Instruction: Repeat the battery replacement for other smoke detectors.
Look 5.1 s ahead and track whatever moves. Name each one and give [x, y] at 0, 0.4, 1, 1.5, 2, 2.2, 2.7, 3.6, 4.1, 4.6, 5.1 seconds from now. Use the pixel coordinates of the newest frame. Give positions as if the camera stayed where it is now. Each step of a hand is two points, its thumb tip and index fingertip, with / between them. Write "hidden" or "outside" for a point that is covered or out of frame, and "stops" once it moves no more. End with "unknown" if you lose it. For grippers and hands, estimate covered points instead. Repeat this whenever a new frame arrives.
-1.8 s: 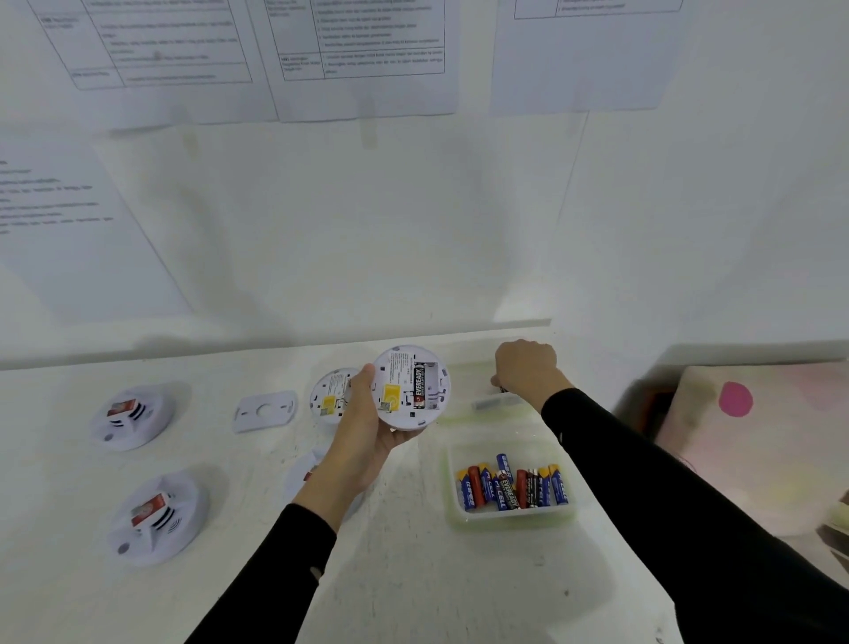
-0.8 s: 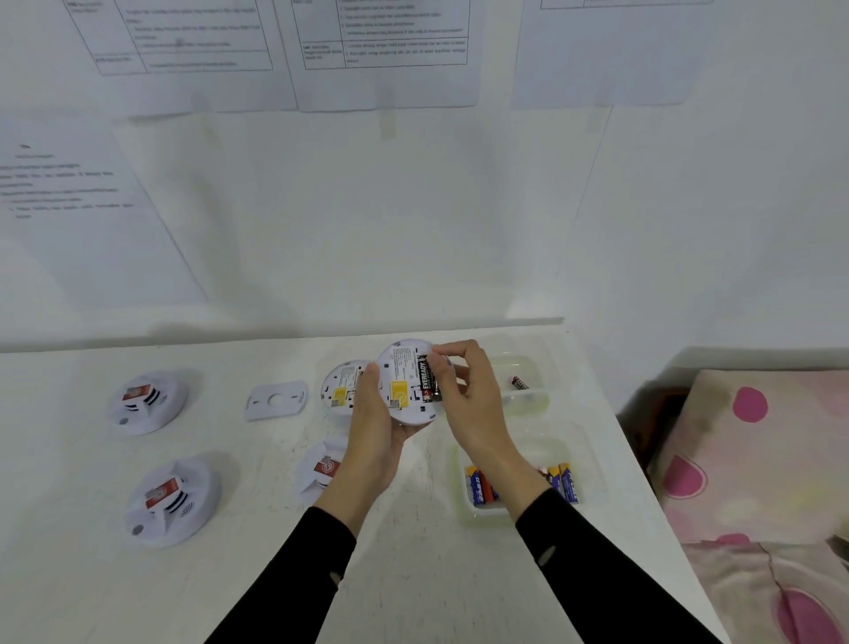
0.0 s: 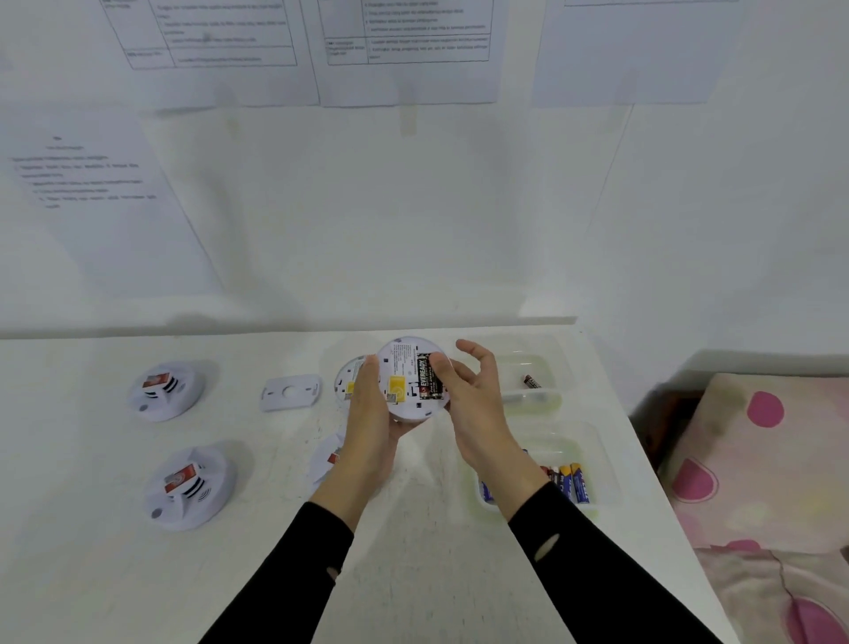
white round smoke detector: [413, 378] [279, 396] [132, 399] [150, 396] [129, 393] [147, 393] [157, 387] [198, 371] [239, 398] [237, 401] [229, 401]
white mounting plate: [291, 392] [272, 380] [243, 362] [54, 389] [42, 391] [115, 390] [125, 385] hidden hidden hidden hidden
black battery: [435, 377] [308, 387] [179, 393] hidden hidden hidden hidden hidden hidden hidden hidden
left hand: [376, 359]/[408, 353] [236, 382]/[283, 370] [100, 383]/[153, 374] [102, 374]/[177, 365] [130, 405]/[175, 370] [151, 407]/[182, 376] [162, 406]/[174, 369] [157, 375]/[158, 341] [165, 407]/[136, 375] [162, 413]/[132, 384] [162, 415]/[132, 382]
right hand: [434, 355]/[451, 343] [351, 376]/[333, 370] [263, 380]/[274, 352] [138, 408]/[137, 366] [130, 400]/[134, 381] [178, 352]/[195, 347] [193, 364]/[191, 366] [233, 381]/[228, 358] [270, 439]/[258, 417] [274, 394]/[233, 390] [227, 398]/[263, 399]

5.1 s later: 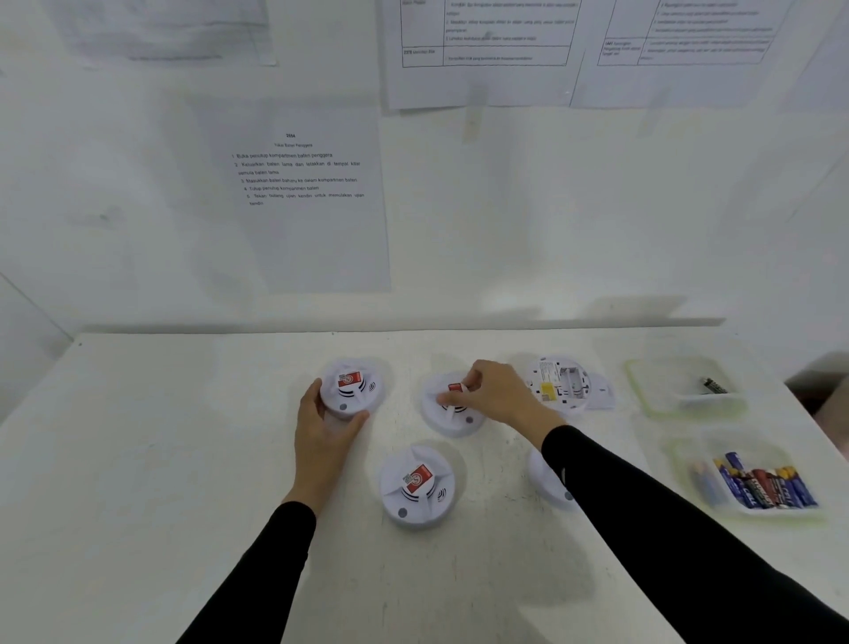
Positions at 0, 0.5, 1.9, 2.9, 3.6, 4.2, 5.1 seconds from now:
white round smoke detector: [558, 384] [558, 384] [587, 362] [708, 385] [700, 384] [684, 382] [686, 379]
white round smoke detector: [352, 388] [352, 388] [401, 392] stops
black battery: [714, 386] [714, 386] hidden [755, 384] [710, 380] [695, 379] [699, 376]
black battery: [694, 400] [694, 400] [694, 400] hidden hidden [685, 389] [701, 372]
left hand: [365, 414]/[327, 381] [368, 417]/[333, 387] [609, 390]/[550, 335] [659, 357]/[664, 342] [650, 357]/[661, 343] [636, 357]/[644, 345] [641, 351]/[645, 338]
right hand: [439, 398]/[471, 400] [442, 379]/[470, 395] [735, 375]/[732, 380] [718, 399]/[732, 399] [704, 375]/[688, 349] [697, 388]/[694, 388] [704, 359]/[698, 355]

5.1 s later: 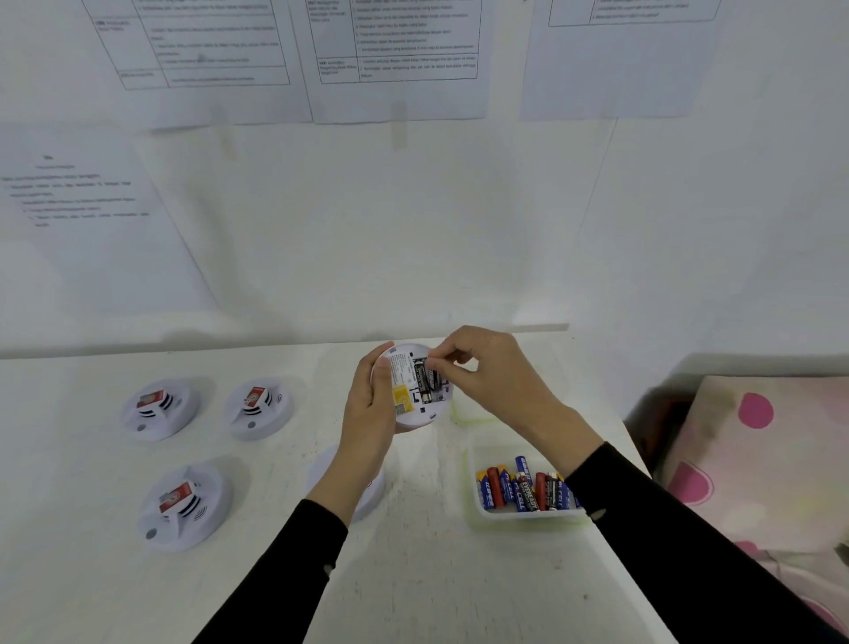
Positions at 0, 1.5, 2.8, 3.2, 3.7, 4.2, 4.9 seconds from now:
white round smoke detector: [415, 384] [330, 379] [396, 385] [401, 387] [408, 391] [408, 383] [395, 381]
white mounting plate: hidden [390, 391] [400, 373] [400, 376] [408, 386] [408, 380] [395, 377]
black battery: [421, 380] [337, 374] hidden hidden hidden hidden hidden
black battery: [434, 376] [348, 370] hidden hidden hidden hidden hidden
left hand: [383, 357]/[396, 344] [286, 354]/[312, 344] [354, 361]/[403, 366] [355, 361]/[403, 364] [400, 393]/[407, 380] [394, 387]/[383, 361] [366, 389]/[357, 358]
right hand: [432, 363]/[431, 359] [400, 404]/[392, 377] [411, 396]/[395, 383] [407, 398]/[392, 384] [424, 357]/[417, 371] [423, 356]/[412, 364] [403, 366]/[388, 359]

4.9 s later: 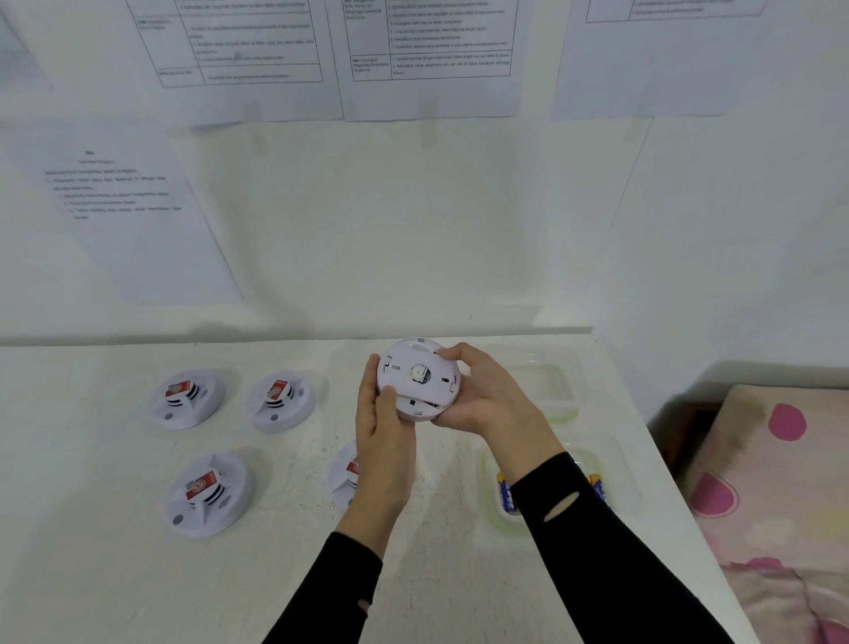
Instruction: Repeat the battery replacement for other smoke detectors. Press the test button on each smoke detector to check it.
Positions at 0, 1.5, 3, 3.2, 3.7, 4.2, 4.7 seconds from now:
white round smoke detector: [418, 378] [408, 356] [388, 390] stops
white mounting plate: [419, 374] [408, 355] hidden hidden hidden hidden hidden
left hand: [388, 386]/[380, 355] [377, 354]/[387, 343] [346, 402]/[361, 407] [339, 384]/[348, 365] [361, 390]/[362, 374] stops
right hand: [427, 364]/[411, 356] [429, 348]/[418, 337] [418, 382]/[402, 353] [391, 396]/[418, 377] [383, 403]/[416, 368] stops

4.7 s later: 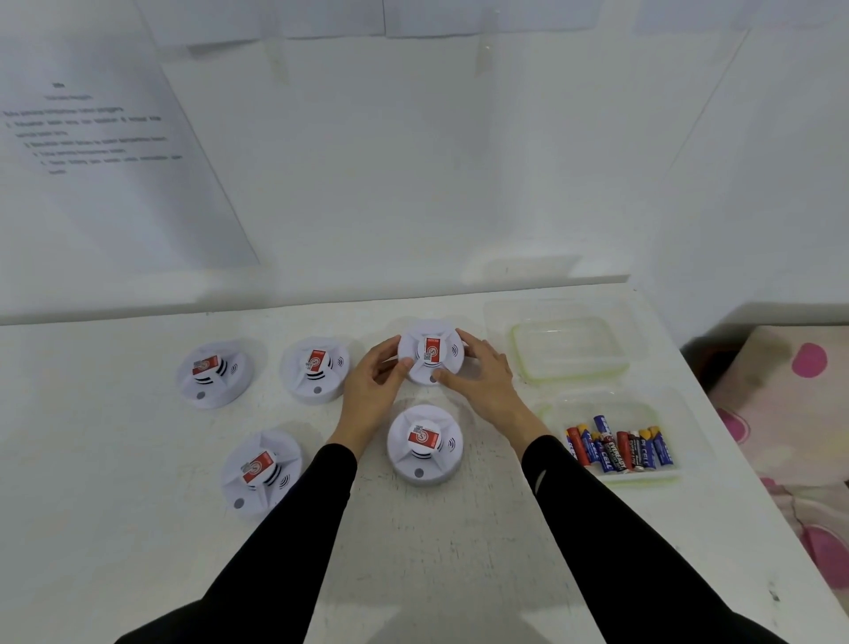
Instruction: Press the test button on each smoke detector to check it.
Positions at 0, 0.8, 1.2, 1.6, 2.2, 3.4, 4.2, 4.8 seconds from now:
left hand: [408, 360]/[402, 339] [408, 360]/[399, 340] [410, 361]/[401, 336] [411, 363]/[402, 336] [410, 363]/[401, 338] [391, 356]/[394, 349] [292, 367]/[302, 359] [291, 378]/[293, 353]
right hand: [436, 369]/[460, 330] [437, 365]/[456, 330] [458, 352]/[454, 330] [458, 351]/[452, 327] [460, 351]/[454, 328] [469, 353]/[465, 331] [324, 387]/[342, 367] [317, 392]/[343, 358]

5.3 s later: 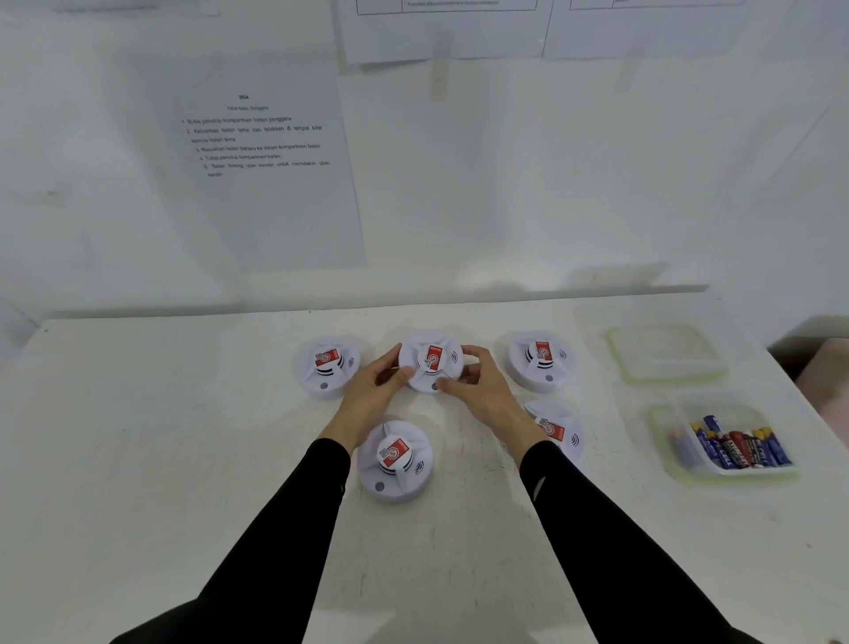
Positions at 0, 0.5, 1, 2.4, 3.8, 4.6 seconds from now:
left hand: [414, 367]/[408, 347] [414, 370]/[410, 347] [413, 370]/[411, 348] [413, 372]/[407, 347] [379, 345]/[376, 335] [302, 357]/[296, 352]
right hand: [436, 382]/[457, 350] [438, 382]/[457, 351] [445, 367]/[456, 350] [463, 365]/[461, 352] [460, 349]/[446, 335] [326, 376]/[345, 338]

